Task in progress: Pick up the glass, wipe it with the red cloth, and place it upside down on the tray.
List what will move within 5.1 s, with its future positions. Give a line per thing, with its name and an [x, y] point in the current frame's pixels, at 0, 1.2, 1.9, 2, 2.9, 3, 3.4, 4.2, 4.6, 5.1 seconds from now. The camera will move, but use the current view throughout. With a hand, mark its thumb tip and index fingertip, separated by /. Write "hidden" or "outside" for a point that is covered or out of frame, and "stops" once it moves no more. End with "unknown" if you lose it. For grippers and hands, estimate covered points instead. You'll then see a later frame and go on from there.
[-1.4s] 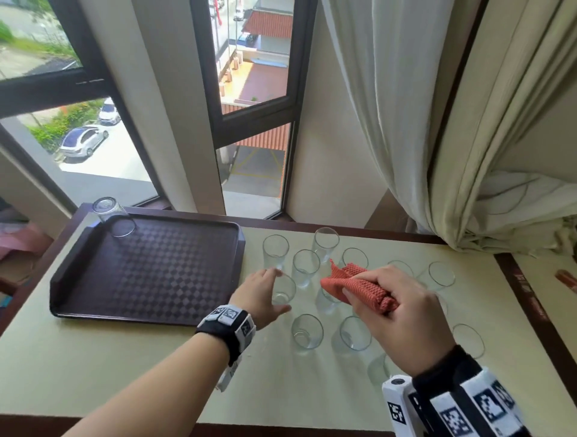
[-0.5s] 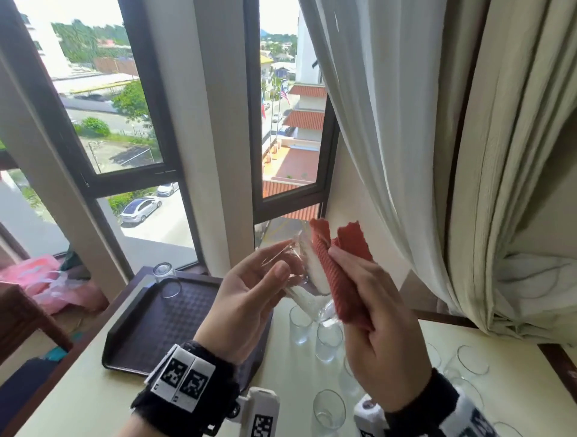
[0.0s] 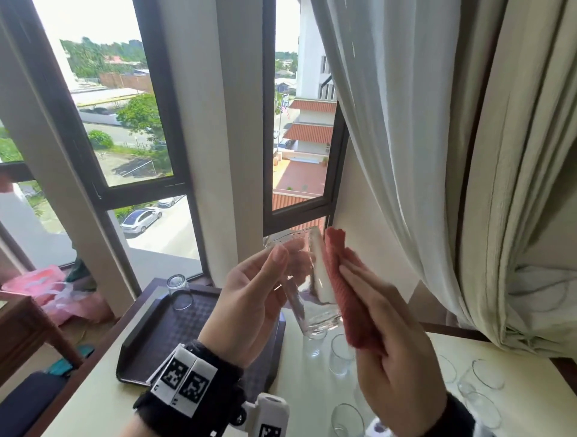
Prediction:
red cloth: [347, 290] [339, 318] [346, 282] [340, 269] [323, 329] [341, 315] [324, 302] [345, 275] [333, 312] [319, 314]
clear drinking glass: [307, 281] [300, 295] [308, 288] [309, 286] [302, 267] [302, 281] [303, 266] [312, 271] [305, 269] [303, 256]
left hand: [284, 249]/[302, 244] [269, 235]/[315, 259] [275, 223]/[322, 249] [280, 226]/[329, 249] [287, 230]/[327, 257] [285, 234]/[325, 263] [283, 225]/[328, 253] [283, 231]/[335, 256] [286, 228]/[327, 255] [281, 225]/[328, 253]
right hand: [354, 317]/[342, 270] [340, 346]/[329, 305] [349, 303]/[339, 264] [346, 296]/[335, 251] [326, 360]/[312, 316] [344, 345]/[332, 300] [335, 332]/[317, 293] [352, 299]/[339, 261] [338, 340]/[323, 299] [322, 348]/[312, 299]

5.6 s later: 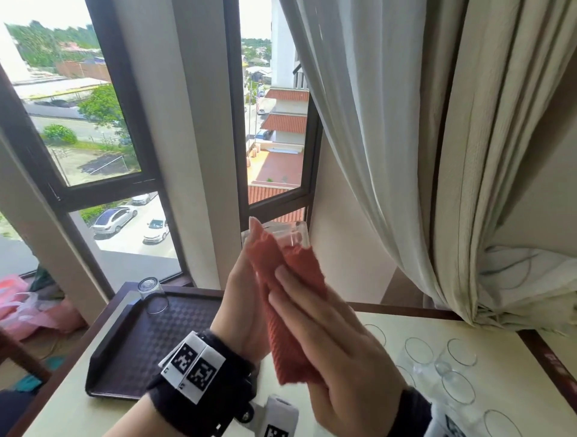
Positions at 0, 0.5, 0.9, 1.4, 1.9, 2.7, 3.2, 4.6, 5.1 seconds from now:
red cloth: [287, 302] [314, 269] [329, 256] [330, 256] [324, 265] [288, 270] [289, 249] [301, 274] [287, 262]
clear drinking glass: [284, 248] [287, 269] [299, 274] [297, 276] [292, 260] [271, 250] [268, 253] [267, 256] [257, 249]
left hand: [258, 228]/[308, 257] [271, 216]/[320, 240] [275, 224]/[318, 242] [271, 226]/[313, 243] [250, 217]/[307, 234] [253, 212]/[303, 235] [251, 212]/[305, 226] [228, 210]/[281, 225] [222, 204]/[291, 231]
right hand: [298, 341]/[278, 291] [319, 305]/[308, 251] [331, 281]/[324, 231] [334, 280]/[325, 232] [325, 289]/[318, 244] [293, 311]/[281, 261] [295, 284]/[282, 232] [301, 289]/[294, 249] [286, 294]/[283, 246]

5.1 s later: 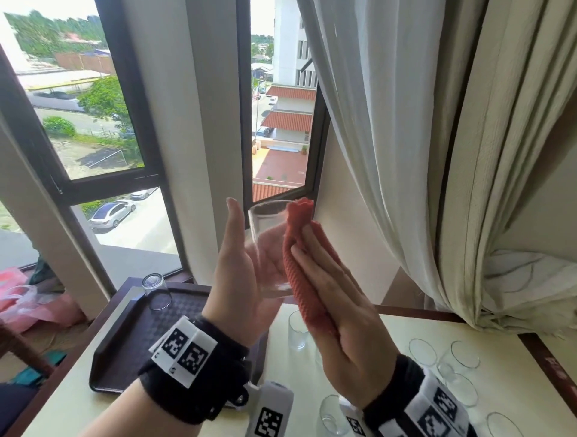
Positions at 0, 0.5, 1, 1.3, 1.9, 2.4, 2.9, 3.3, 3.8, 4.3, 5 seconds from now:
red cloth: [305, 263] [313, 277] [327, 299] [379, 272] [386, 267] [384, 260] [383, 275] [362, 275] [339, 286] [347, 315] [325, 277]
clear drinking glass: [273, 249] [276, 251] [282, 237] [331, 239] [344, 249] [340, 248] [342, 252] [319, 248] [307, 248] [321, 258] [327, 273]
left hand: [240, 203]/[306, 232] [242, 206]/[309, 228] [244, 195]/[300, 203] [343, 235]/[319, 215] [344, 270]/[307, 232] [345, 264]/[299, 227] [360, 276]/[329, 259] [337, 261]/[348, 261] [307, 244]/[332, 248] [335, 273]/[345, 271] [337, 280]/[336, 280]
right hand: [304, 295]/[300, 247] [314, 304]/[308, 260] [328, 312]/[324, 263] [396, 251]/[380, 223] [393, 227]/[366, 233] [393, 219]/[360, 224] [392, 265]/[402, 224] [360, 295]/[369, 246] [326, 316]/[320, 262] [329, 328]/[314, 305] [333, 335]/[317, 311]

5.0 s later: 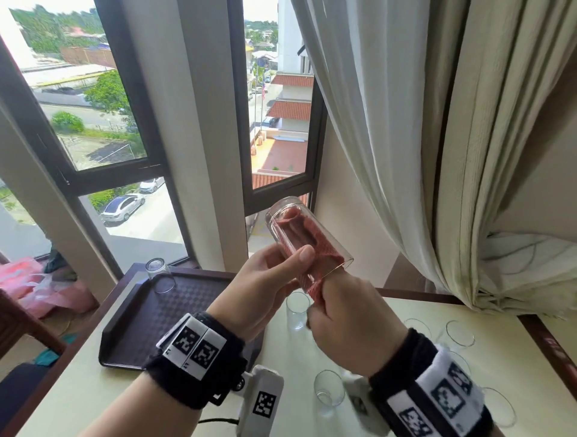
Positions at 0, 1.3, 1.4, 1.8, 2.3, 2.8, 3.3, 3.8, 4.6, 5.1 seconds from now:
red cloth: [308, 250] [327, 265] [332, 263] [326, 268] [326, 274] [298, 281] [296, 281] [317, 275] [323, 279] [382, 254]
clear drinking glass: [308, 245] [293, 247] [293, 245] [311, 248] [307, 253] [299, 267] [300, 278] [297, 261] [291, 263] [273, 261]
left hand: [316, 250]/[319, 253] [300, 249]/[314, 246] [273, 219]/[307, 238] [287, 234]/[302, 235] [280, 240]/[291, 225] [271, 227]/[301, 239] [280, 240]/[294, 261] [273, 239]/[284, 229] [264, 247]/[275, 231] [240, 228]/[269, 229]
right hand: [315, 305]/[300, 283] [318, 251]/[306, 268] [310, 257]/[306, 271] [303, 278]/[302, 270] [306, 297]/[290, 265] [300, 312]/[292, 307] [315, 315]/[298, 312] [304, 303]/[282, 260] [305, 283]/[298, 272] [358, 255]/[361, 234]

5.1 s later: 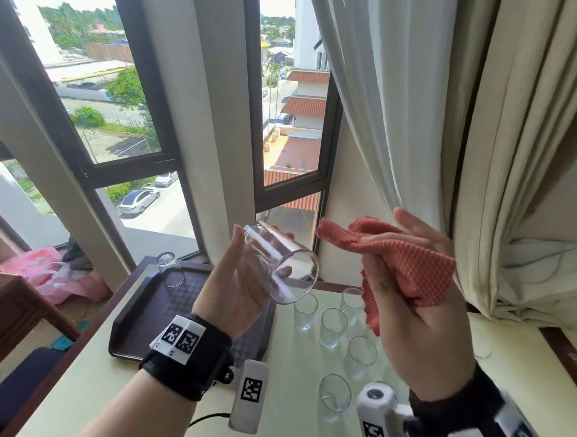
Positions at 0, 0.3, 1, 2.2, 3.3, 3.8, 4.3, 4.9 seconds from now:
red cloth: [397, 261] [342, 264] [358, 254] [390, 300] [320, 300] [320, 299] [323, 293] [355, 287]
clear drinking glass: [280, 262] [282, 269] [310, 250] [296, 243] [274, 242] [276, 247] [281, 240] [285, 226]
left hand: [247, 227]/[278, 229] [263, 228]/[306, 238] [333, 268]/[318, 249] [265, 217]/[315, 232] [266, 205]/[304, 218] [271, 209]/[289, 211] [257, 199]/[292, 208] [260, 205]/[299, 197]
right hand: [370, 261]/[375, 239] [320, 266]/[310, 249] [355, 236]/[329, 231] [367, 308]/[366, 263] [323, 305]/[312, 264] [318, 302]/[308, 260] [318, 296]/[315, 248] [338, 283]/[340, 244]

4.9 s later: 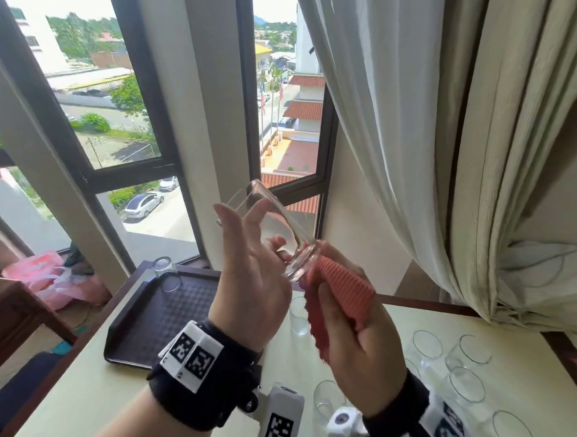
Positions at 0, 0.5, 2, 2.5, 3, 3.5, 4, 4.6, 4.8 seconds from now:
red cloth: [338, 293] [351, 288] [211, 328] [220, 335] [235, 336] [348, 347] [389, 375] [294, 317] [264, 289]
clear drinking glass: [269, 231] [291, 242] [139, 288] [150, 294] stops
clear drinking glass: [328, 402] [328, 402] [328, 402] [328, 402] [328, 402] [328, 402] [328, 392] [271, 309] [246, 288]
left hand: [242, 210]/[284, 201] [320, 268]/[289, 222] [148, 305]/[147, 286] [157, 303]/[152, 279] [163, 299]/[130, 276] [316, 404]/[312, 351] [340, 415]/[332, 371] [257, 300]/[263, 275] [216, 256]/[247, 252]
right hand: [321, 289]/[325, 249] [355, 251]/[335, 252] [207, 334]/[206, 328] [218, 344]/[214, 330] [234, 344]/[228, 325] [341, 355]/[342, 330] [388, 388]/[383, 360] [293, 334]/[285, 303] [262, 288]/[259, 265]

